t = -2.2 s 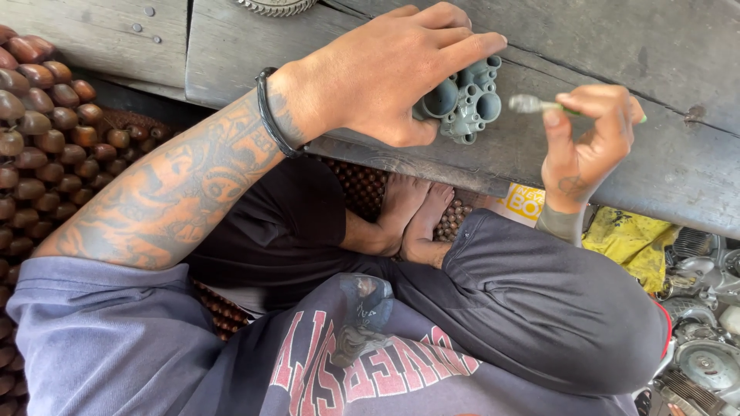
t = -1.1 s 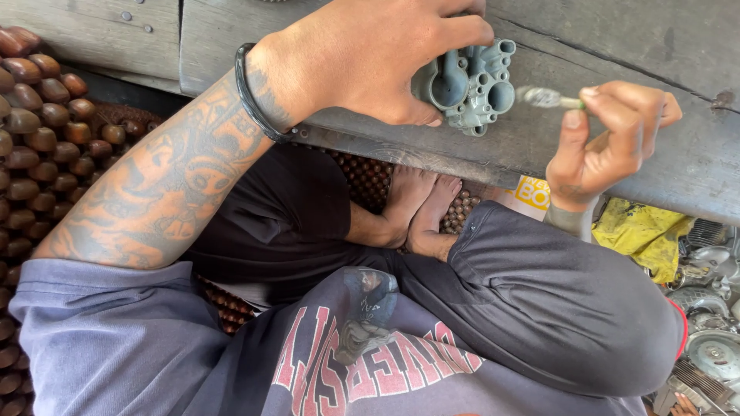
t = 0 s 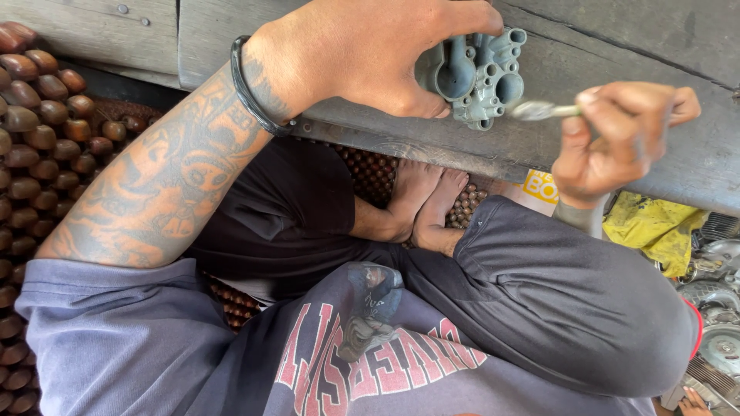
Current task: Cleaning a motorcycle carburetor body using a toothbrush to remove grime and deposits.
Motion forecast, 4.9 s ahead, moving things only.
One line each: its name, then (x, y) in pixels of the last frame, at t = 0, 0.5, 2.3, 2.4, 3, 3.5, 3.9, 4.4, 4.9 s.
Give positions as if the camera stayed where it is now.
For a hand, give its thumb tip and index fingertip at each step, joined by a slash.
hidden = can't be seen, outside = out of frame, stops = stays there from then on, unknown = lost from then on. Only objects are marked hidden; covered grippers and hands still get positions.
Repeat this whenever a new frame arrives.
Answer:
gray metal carburetor body: (481, 76) (481, 74) (491, 49) (490, 51) (484, 59) (477, 64) (474, 66) (447, 72) (450, 66)
white and green toothbrush: (587, 110) (595, 101) (619, 101) (617, 102) (621, 101) (620, 100) (616, 101) (572, 106) (608, 31)
left hand: (435, 110)/(491, 28) (437, 113)/(491, 26) (453, 50)/(436, 57) (450, 51)/(441, 52) (446, 62)/(428, 66) (442, 71)/(417, 72) (433, 80)/(397, 73) (409, 37)/outside (405, 42)/outside
right hand: (575, 108)/(580, 97) (579, 104)/(582, 94) (604, 105)/(612, 91) (602, 106)/(611, 92) (606, 107)/(617, 91) (605, 106)/(616, 91) (600, 106)/(610, 91) (541, 109)/(548, 103) (529, 60)/(531, 57)

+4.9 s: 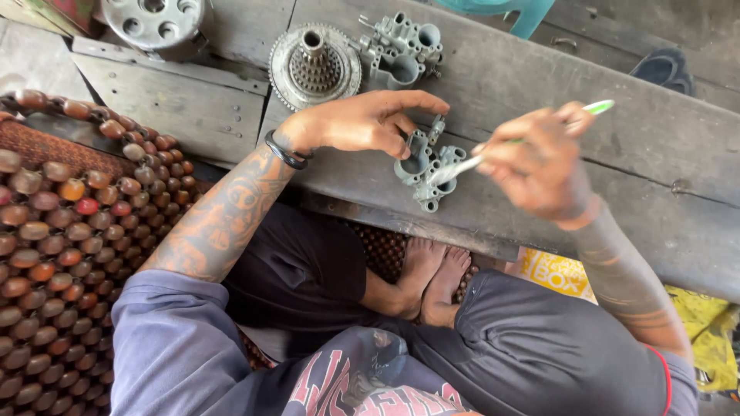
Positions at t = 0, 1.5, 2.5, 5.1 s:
white and green toothbrush: (520, 141) (499, 152) (545, 116) hidden
left hand: (397, 153)/(445, 113) (414, 139)/(440, 129) (425, 164)/(427, 141) (455, 122)/(458, 125)
right hand: (477, 159)/(477, 157) (460, 166)/(464, 171) (525, 119)/(529, 113) unknown

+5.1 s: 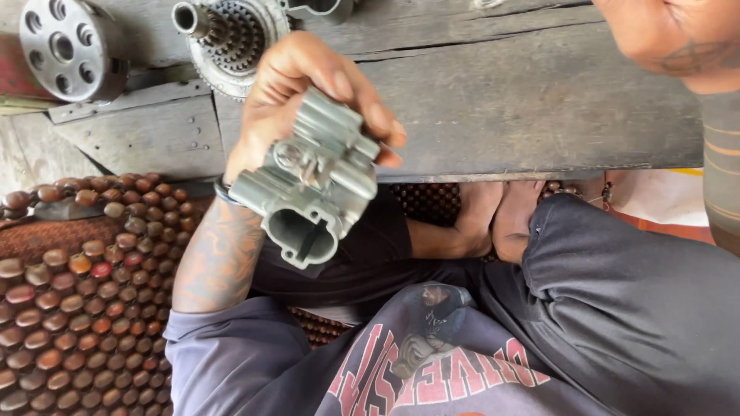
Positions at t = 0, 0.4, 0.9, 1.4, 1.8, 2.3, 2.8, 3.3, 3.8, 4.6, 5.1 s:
gray metal carburetor body: (310, 176) (301, 189) (278, 125) (370, 102) (356, 105) (356, 107) (353, 104) (335, 121) (322, 133) (338, 147) (333, 147)
white and green toothbrush: hidden hidden hidden outside (508, 39) outside outside outside outside stops
left hand: (311, 99)/(331, 92) (297, 121)/(341, 108) (263, 89)/(309, 40) (365, 61)/(348, 16) (345, 53)/(350, 35) (335, 53)/(351, 27) (344, 56)/(372, 33) (331, 67)/(344, 61) (319, 74)/(334, 69) (334, 98)/(350, 80) (334, 94)/(352, 82)

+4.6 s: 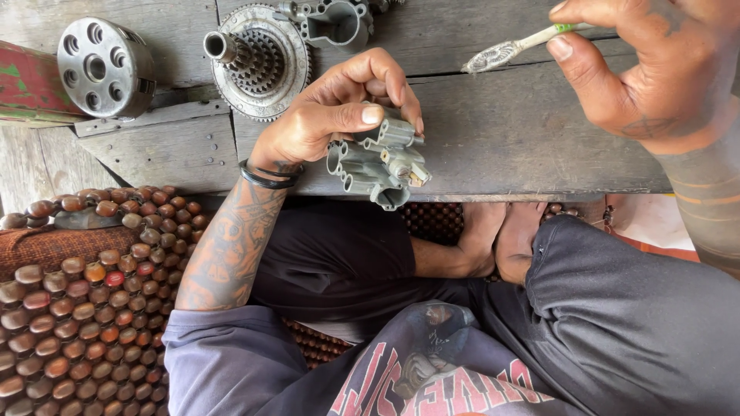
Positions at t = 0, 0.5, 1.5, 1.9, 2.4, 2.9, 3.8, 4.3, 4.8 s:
gray metal carburetor body: (379, 162) (376, 161) (414, 141) (415, 133) (401, 130) (402, 130) (402, 130) (415, 121) (424, 122)
white and green toothbrush: (575, 24) (574, 29) (577, 25) (560, 42) (560, 53) (560, 27) (538, 62) (574, 25) (542, 84)
left hand: (378, 117)/(394, 101) (380, 113)/(396, 103) (419, 97)/(429, 94) (412, 86)/(422, 84) (374, 186)/(394, 69) (374, 182)/(398, 78) (376, 180)/(399, 81) (409, 180)/(397, 82) (436, 190)/(397, 90)
right hand: (554, 29)/(563, 16) (555, 35)/(565, 17) (557, 31)/(566, 16) (526, 49)/(535, 44) (511, 78)/(509, 72) (501, 51)/(499, 49) (487, 94)/(487, 94) (524, 61)/(523, 51) (481, 117)/(480, 109)

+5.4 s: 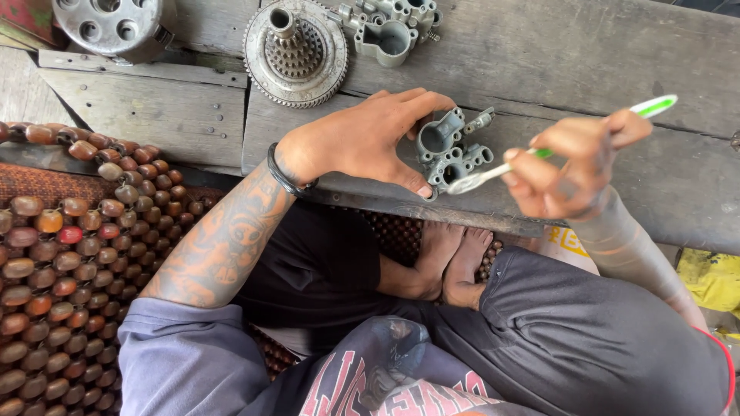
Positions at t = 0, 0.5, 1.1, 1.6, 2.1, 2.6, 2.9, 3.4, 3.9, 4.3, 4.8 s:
white and green toothbrush: (560, 147) (552, 142) (563, 139) (546, 131) (576, 122) (575, 117) (587, 109) (579, 109) (592, 106) (594, 107) (573, 113)
left hand: (420, 197)/(449, 112) (422, 197)/(450, 112) (422, 195)/(450, 111) (422, 198)/(449, 110) (422, 194)/(459, 95) (428, 196)/(447, 104) stops
right hand: (511, 157)/(503, 153) (499, 150)/(499, 152) (510, 161)/(514, 150) (491, 144)/(500, 142) (514, 127)/(526, 128) (514, 131)/(522, 132) (523, 120)/(535, 124) (517, 117)/(531, 123) (528, 118)/(545, 116) (534, 121)/(548, 120) (510, 134)/(529, 132)

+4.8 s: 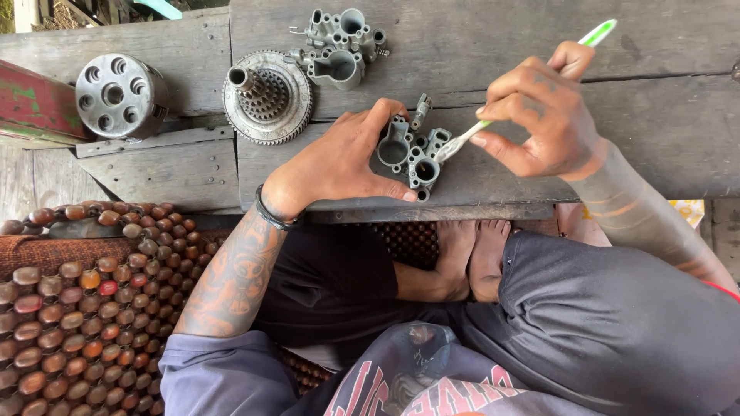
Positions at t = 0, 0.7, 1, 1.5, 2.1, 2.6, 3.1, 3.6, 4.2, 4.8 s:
white and green toothbrush: (521, 95) (507, 104) (501, 111) (505, 103) (498, 122) (501, 117) (520, 97) (521, 99) (511, 105) (546, 95)
right hand: (468, 129)/(485, 123) (452, 138)/(470, 129) (448, 146)/(462, 138) (451, 134)/(467, 126) (442, 156)/(456, 145) (448, 153)/(462, 141) (461, 125)/(483, 109) (467, 131)/(484, 116) (452, 132)/(462, 121) (481, 118)/(497, 109)

